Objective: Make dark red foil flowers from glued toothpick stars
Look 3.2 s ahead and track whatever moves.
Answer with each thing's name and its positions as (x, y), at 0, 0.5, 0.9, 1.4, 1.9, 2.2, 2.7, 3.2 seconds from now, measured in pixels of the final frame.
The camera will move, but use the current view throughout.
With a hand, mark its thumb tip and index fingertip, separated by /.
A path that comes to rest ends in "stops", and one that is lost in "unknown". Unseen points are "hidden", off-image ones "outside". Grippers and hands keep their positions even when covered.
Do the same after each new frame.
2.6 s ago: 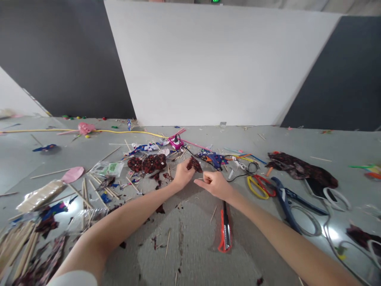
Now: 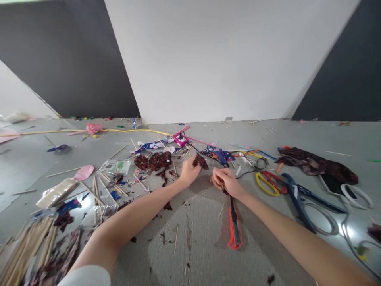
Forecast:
dark red foil flower: (201, 161) (201, 162) (203, 164) (203, 162) (208, 176) (210, 175) (210, 175) hidden
left hand: (199, 164)/(201, 164) (199, 165)/(201, 165) (199, 168)/(201, 168) (197, 165)/(201, 163) (199, 169)/(201, 166) (219, 194)/(228, 193) (219, 175)/(225, 186) (223, 177)/(224, 192)
right hand: (214, 169)/(220, 184) (216, 169)/(219, 185) (220, 172)/(220, 184) (225, 163)/(222, 173) (221, 161)/(218, 167) (230, 156)/(222, 159) (227, 155)/(218, 158) (224, 156)/(212, 155)

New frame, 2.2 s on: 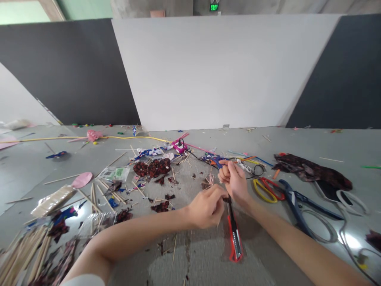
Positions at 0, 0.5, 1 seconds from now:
left hand: (217, 201)/(226, 199) (217, 182)/(223, 193) (220, 184)/(222, 198)
right hand: (227, 162)/(220, 165) (224, 162)/(215, 165) (221, 163)/(209, 162)

